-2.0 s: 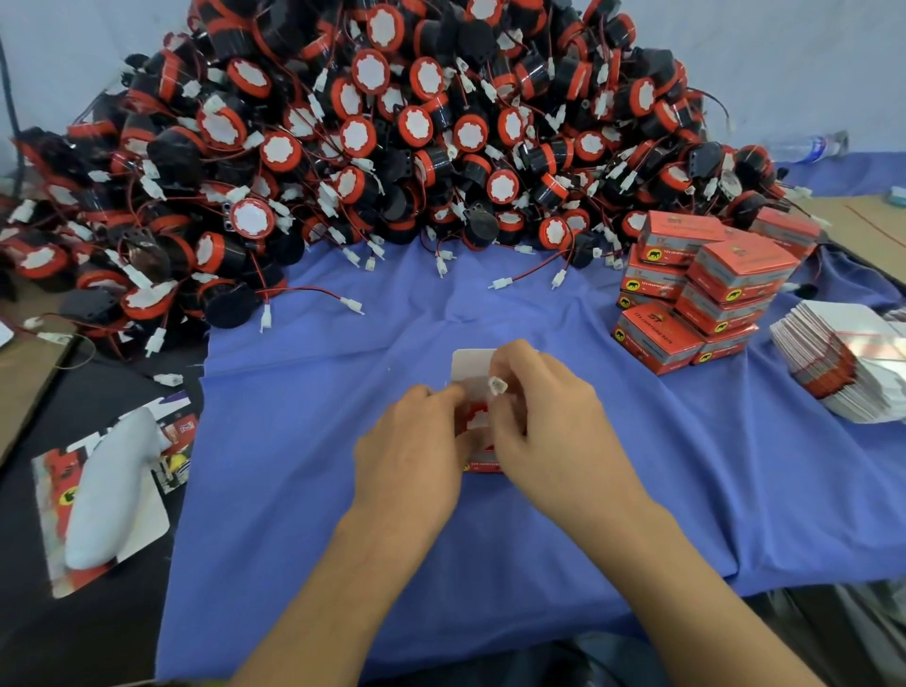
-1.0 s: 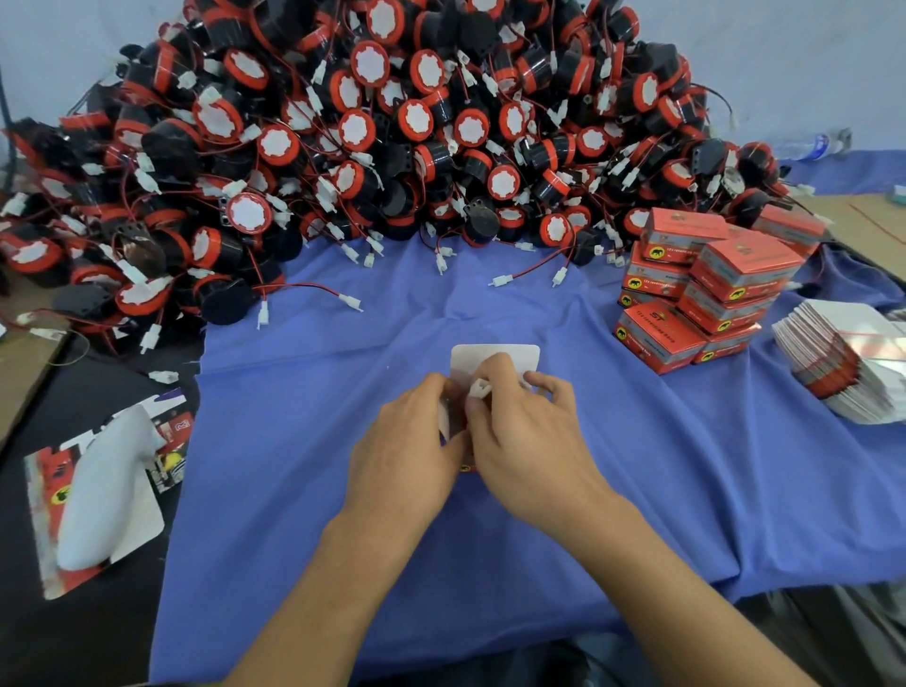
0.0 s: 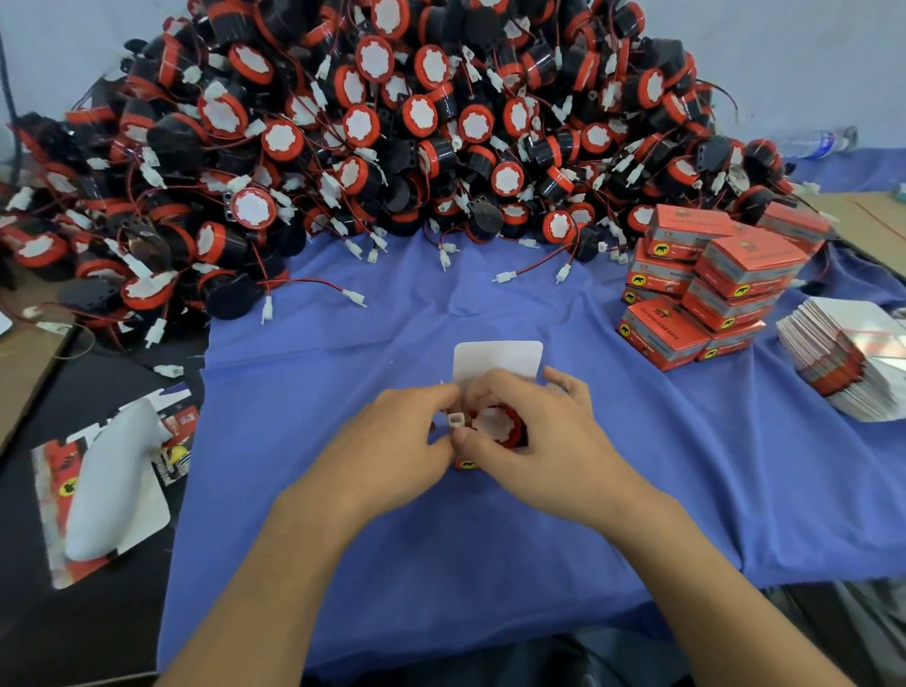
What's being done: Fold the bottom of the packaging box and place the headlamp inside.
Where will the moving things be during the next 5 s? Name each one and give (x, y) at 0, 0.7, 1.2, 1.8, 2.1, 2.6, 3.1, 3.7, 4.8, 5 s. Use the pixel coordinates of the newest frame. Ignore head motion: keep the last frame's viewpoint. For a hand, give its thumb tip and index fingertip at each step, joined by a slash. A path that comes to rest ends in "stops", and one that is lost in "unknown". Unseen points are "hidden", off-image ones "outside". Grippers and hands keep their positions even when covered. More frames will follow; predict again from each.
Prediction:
red packaging box: (495, 407) (495, 398) (494, 399) (497, 394) (497, 396) (500, 415) (496, 435) (487, 433) (474, 426) (473, 427)
left hand: (454, 432)/(476, 425) (466, 455)/(465, 417) (459, 417)/(470, 373) (447, 421)/(461, 370) (453, 423)/(467, 374) (459, 422)/(473, 385) (462, 431)/(479, 409) (442, 447)/(469, 424) (449, 422)/(463, 395) (443, 418)/(459, 396)
right hand: (464, 419)/(468, 411) (472, 420)/(464, 443) (469, 428)/(454, 449) (463, 422)/(467, 433) (460, 436)/(460, 446) (543, 402)/(550, 382) (510, 415)/(519, 397) (514, 435)/(502, 409) (508, 416)/(491, 394) (508, 415)/(491, 395)

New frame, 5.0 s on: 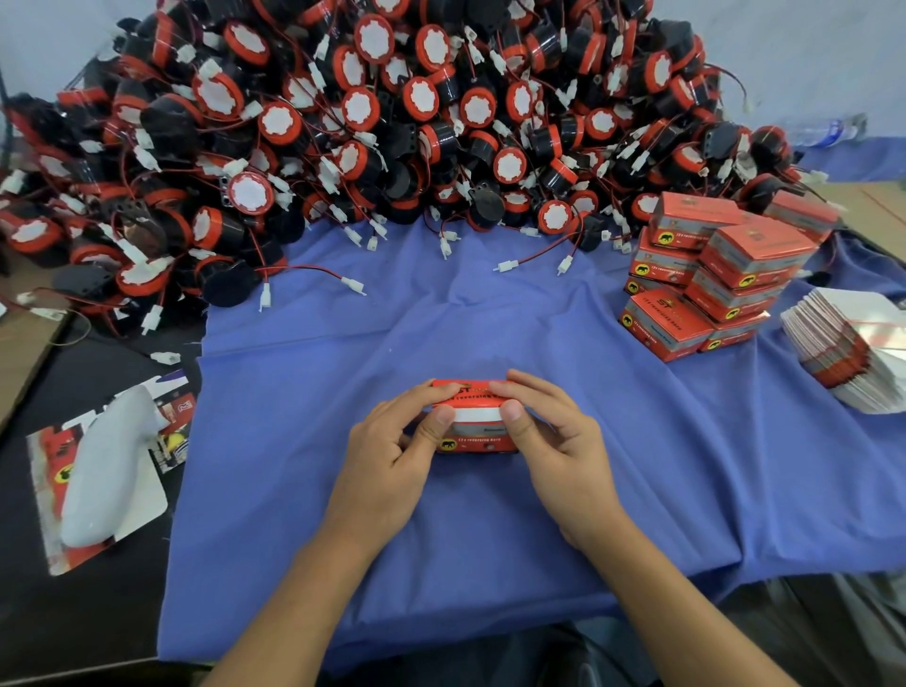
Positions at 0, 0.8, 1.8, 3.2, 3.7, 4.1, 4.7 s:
red packaging box: (473, 416) (474, 411) (467, 407) (475, 402) (651, 285) (677, 290) (680, 289)
left hand: (443, 407)/(459, 385) (447, 415)/(454, 389) (432, 439)/(447, 421) (442, 416)/(439, 406) (606, 327)/(619, 276) (644, 344)/(637, 269) (869, 356)/(893, 355)
right hand: (509, 404)/(491, 384) (503, 415)/(490, 392) (489, 423)/(479, 408) (515, 404)/(515, 408) (661, 344)/(692, 291) (673, 353)/(713, 302) (901, 369)/outside

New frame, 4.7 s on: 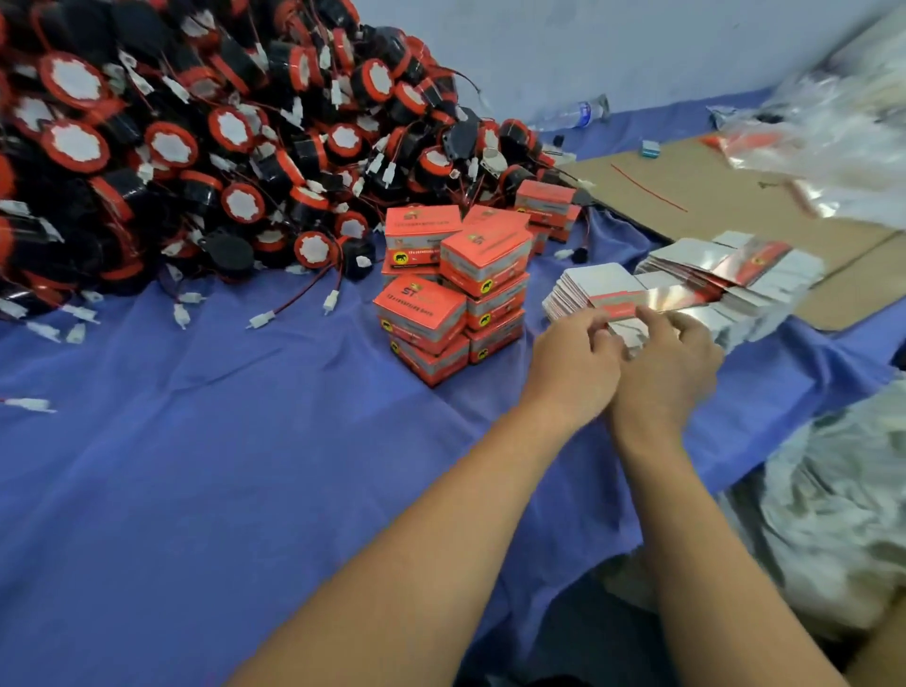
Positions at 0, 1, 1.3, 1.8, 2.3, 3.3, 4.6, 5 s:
red packaging box: (617, 300) (584, 354) (357, 446) (90, 531) (93, 533) (44, 592) outside outside
left hand: (595, 339)/(617, 330) (508, 380)/(510, 341) (260, 473)/(278, 444) outside (28, 626)/outside (37, 641)/outside outside outside
right hand: (627, 341)/(641, 310) (633, 374)/(660, 337) (470, 431)/(446, 412) (229, 524)/(177, 453) (172, 563)/(199, 455) (163, 592)/(102, 506) (41, 605)/outside (47, 629)/(2, 610)

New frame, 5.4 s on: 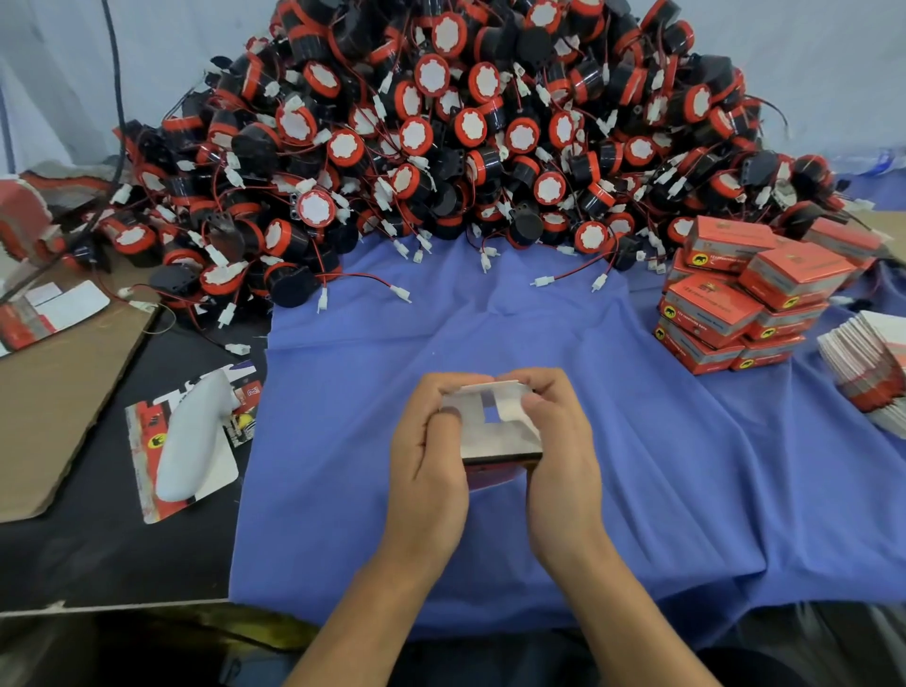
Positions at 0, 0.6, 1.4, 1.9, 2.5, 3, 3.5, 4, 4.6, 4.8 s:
red packaging box: (491, 429) (486, 431) (512, 459) (479, 444) (501, 397) (500, 407) stops
red and black headlamp: (525, 224) (525, 224) (525, 224) (525, 224) (525, 224) (525, 224) (525, 224) (518, 215) (504, 225) (504, 238)
left hand: (448, 415)/(491, 394) (479, 411)/(499, 379) (512, 455)/(503, 379) (497, 508)/(487, 352) (475, 435)/(472, 373) (428, 336)/(429, 315) (462, 264)/(445, 238) (497, 236)/(507, 217) (489, 257)/(491, 217) (480, 268)/(490, 228)
right hand: (520, 400)/(495, 401) (498, 424)/(469, 392) (564, 394)/(518, 406) (513, 408)/(483, 390) (509, 436)/(514, 389) (578, 401)/(557, 327) (487, 285)/(494, 252) (514, 233)/(542, 211) (502, 247)/(517, 220) (494, 267)/(509, 239)

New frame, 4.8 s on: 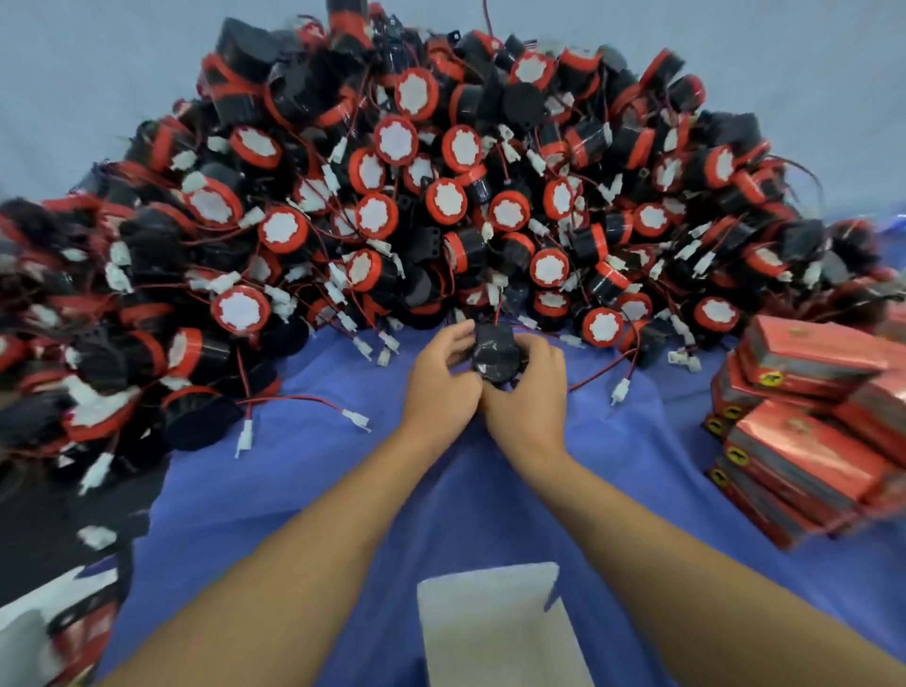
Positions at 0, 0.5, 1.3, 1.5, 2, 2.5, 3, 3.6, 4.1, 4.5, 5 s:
red packaging box: (501, 635) (501, 635) (501, 635) (491, 627) (483, 609) (490, 627) (495, 627) (489, 617) (492, 599) (486, 603) (484, 611)
red and black headlamp: (495, 353) (524, 450) outside outside outside outside outside outside hidden hidden hidden
left hand: (465, 380)/(475, 326) (533, 461)/(514, 373) outside/(485, 638) outside/(490, 671) outside outside outside outside outside outside outside
right hand: (484, 380)/(502, 341) (488, 516)/(528, 416) (571, 589)/(572, 607) (547, 635)/(542, 650) (533, 613)/(531, 621) (528, 642)/(525, 649) (560, 666)/(564, 677) (513, 683)/outside outside outside outside

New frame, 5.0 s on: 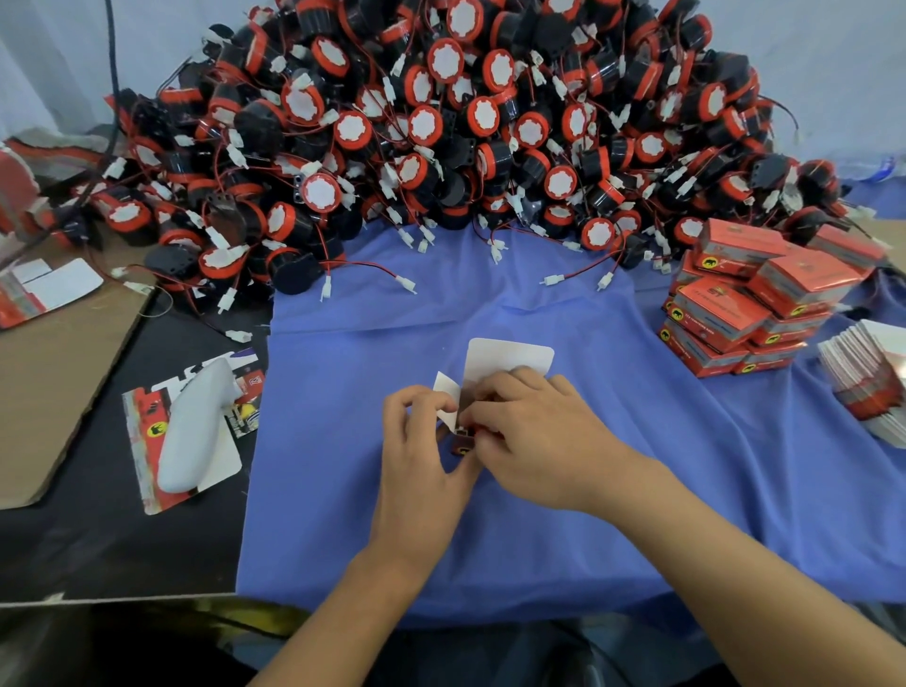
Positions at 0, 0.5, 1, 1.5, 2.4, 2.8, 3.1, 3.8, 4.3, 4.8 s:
red packaging box: (495, 392) (495, 390) (498, 393) (505, 407) (496, 421) (498, 421) (496, 424) (497, 427) (491, 414) (491, 412)
left hand: (482, 442)/(462, 409) (488, 445)/(461, 416) (475, 443)/(457, 394) (494, 444)/(474, 424) (473, 439)/(484, 396) (472, 444)/(486, 394) (470, 424)/(485, 398) (470, 436)/(485, 417) (474, 444)/(472, 411) (462, 481)/(477, 420)
right hand: (477, 424)/(458, 424) (471, 414)/(457, 424) (466, 427)/(457, 433) (562, 393)/(568, 374) (527, 435)/(514, 405) (521, 441)/(510, 396) (520, 423)/(509, 392) (526, 432)/(506, 412) (524, 438)/(510, 404) (525, 470)/(521, 410)

